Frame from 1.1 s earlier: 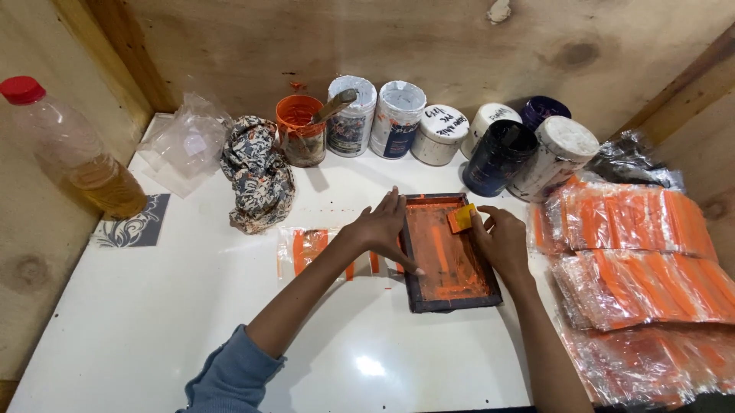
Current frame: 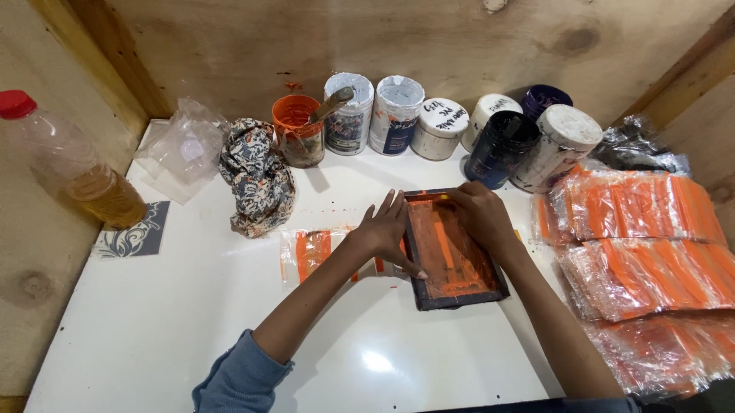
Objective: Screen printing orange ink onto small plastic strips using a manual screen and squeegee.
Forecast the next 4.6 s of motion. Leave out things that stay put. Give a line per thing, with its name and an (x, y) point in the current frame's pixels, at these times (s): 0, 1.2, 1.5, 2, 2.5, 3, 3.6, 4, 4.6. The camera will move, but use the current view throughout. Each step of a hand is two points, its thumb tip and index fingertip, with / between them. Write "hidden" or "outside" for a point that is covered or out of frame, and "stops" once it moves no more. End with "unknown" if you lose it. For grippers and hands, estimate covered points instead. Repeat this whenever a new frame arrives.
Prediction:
small yellow squeegee: (446, 197) (458, 212) (432, 201) (437, 256) (453, 215) (443, 251) (448, 206) (457, 253) (435, 211)
right hand: (454, 203)/(446, 196) (462, 218)/(462, 213) (436, 201)/(433, 200) (456, 254)/(442, 256) (470, 218)/(456, 212) (463, 248)/(450, 251) (463, 211)/(452, 204) (473, 257)/(464, 256) (449, 210)/(441, 209)

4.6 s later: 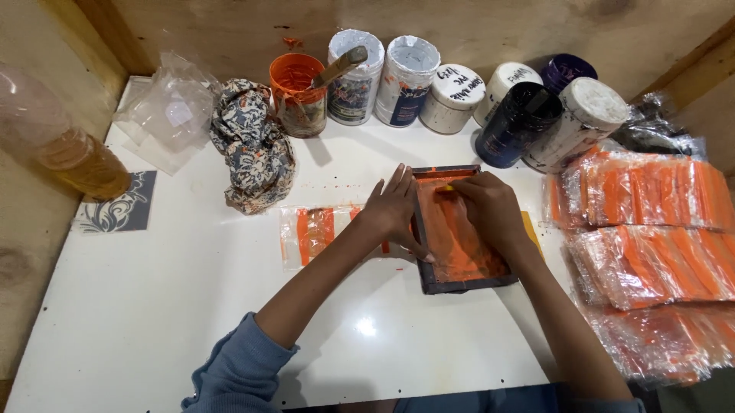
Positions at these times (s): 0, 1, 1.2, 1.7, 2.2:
small yellow squeegee: (446, 189) (486, 208) (482, 199) (481, 205) (478, 204)
left hand: (435, 266)/(415, 182) (428, 247)/(415, 173) (376, 208)/(364, 179) (297, 210)/(302, 204) (289, 229)/(301, 199)
right hand: (460, 189)/(451, 188) (497, 215)/(501, 198) (492, 197)/(499, 174) (486, 210)/(493, 185) (491, 230)/(483, 190)

